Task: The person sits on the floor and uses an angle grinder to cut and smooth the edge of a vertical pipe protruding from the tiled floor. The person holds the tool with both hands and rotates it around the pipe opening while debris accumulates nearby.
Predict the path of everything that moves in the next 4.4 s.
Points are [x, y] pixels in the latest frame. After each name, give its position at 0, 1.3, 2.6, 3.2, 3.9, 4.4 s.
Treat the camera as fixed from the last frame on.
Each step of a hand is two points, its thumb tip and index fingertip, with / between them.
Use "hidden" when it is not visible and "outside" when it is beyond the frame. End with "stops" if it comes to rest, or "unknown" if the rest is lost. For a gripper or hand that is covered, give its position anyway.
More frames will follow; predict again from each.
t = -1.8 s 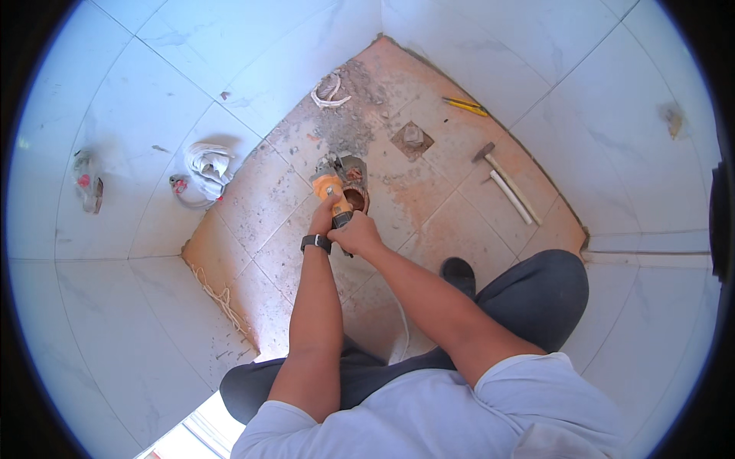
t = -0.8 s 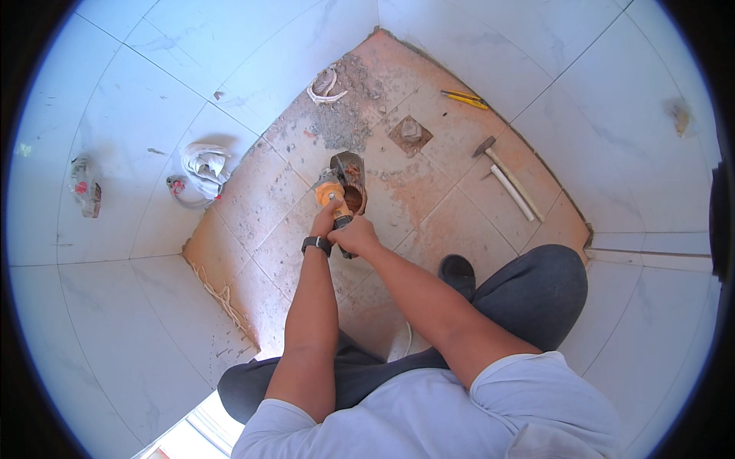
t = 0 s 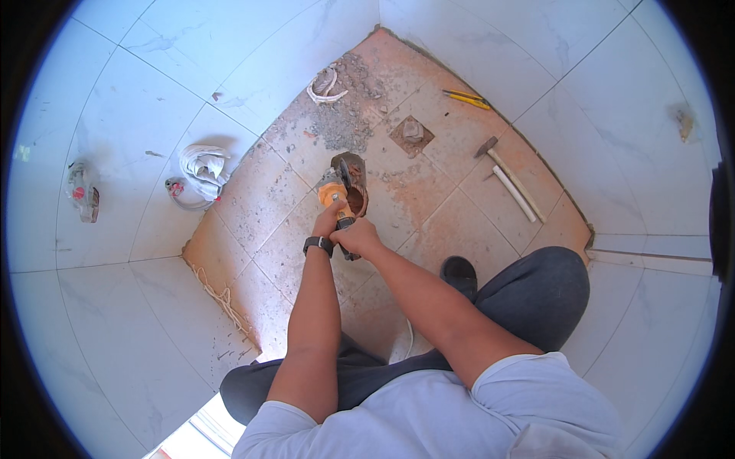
left hand: [341, 200]/[344, 204] [353, 211]/[344, 214] [355, 220]/[337, 224] stops
right hand: [335, 240]/[348, 238] [334, 247]/[347, 245] [331, 251]/[338, 255] stops

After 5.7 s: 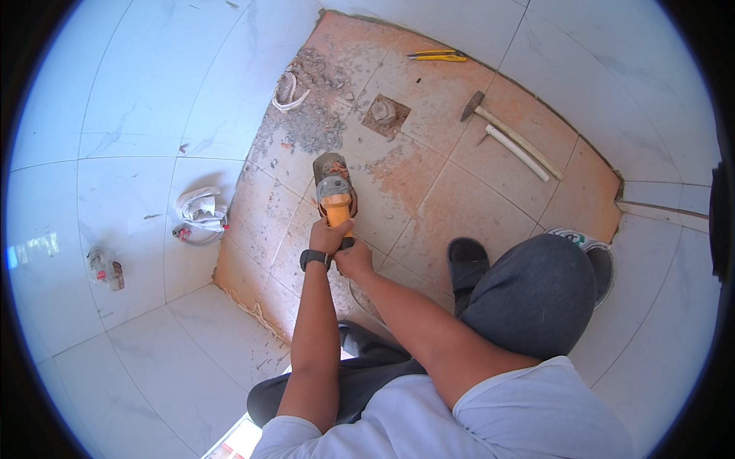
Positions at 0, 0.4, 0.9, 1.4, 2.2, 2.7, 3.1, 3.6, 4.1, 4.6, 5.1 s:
orange angle grinder: [336, 209] [338, 209] [329, 207] [326, 210] [329, 211] [331, 211] [334, 210] [336, 209] [316, 209] [325, 212] [327, 210]
left hand: [351, 221]/[340, 221] [352, 221]/[340, 221] [344, 218]/[333, 220] [343, 218]/[330, 222] [346, 220]/[333, 225] [347, 222]/[335, 225] [349, 222]/[336, 225] [351, 222]/[337, 223] [335, 221]/[321, 223] [343, 225]/[327, 228] [343, 223]/[328, 225]
right hand: [331, 251]/[340, 253] [332, 249]/[343, 248] [325, 249]/[338, 246] [329, 250]/[339, 249] [330, 251]/[338, 252] [329, 252]/[339, 252] [327, 251]/[338, 253] [328, 249]/[339, 250] [314, 254]/[328, 251] [323, 255]/[333, 256] [324, 250]/[331, 255]

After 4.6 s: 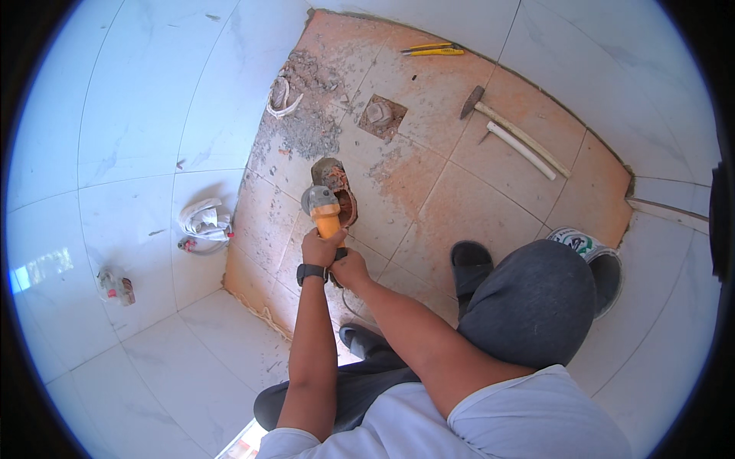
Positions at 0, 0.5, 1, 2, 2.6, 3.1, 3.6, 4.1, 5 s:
orange angle grinder: [326, 218] [328, 216] [330, 214] [335, 214] [326, 177] [352, 183] [349, 179] stops
left hand: [344, 231]/[329, 234] [344, 228]/[330, 231] [346, 228]/[331, 230] [353, 228]/[337, 229] [334, 174]/[349, 177] [362, 173]/[384, 174] [364, 167]/[379, 164] [368, 162]/[381, 161] [362, 162]/[379, 161]
right hand: [325, 261]/[336, 261] [327, 257]/[334, 260] [327, 256]/[335, 258] [335, 256]/[344, 256] [355, 216]/[368, 203] [378, 221]/[390, 209] [373, 215]/[383, 198] [370, 213]/[379, 198] [368, 210]/[376, 194]

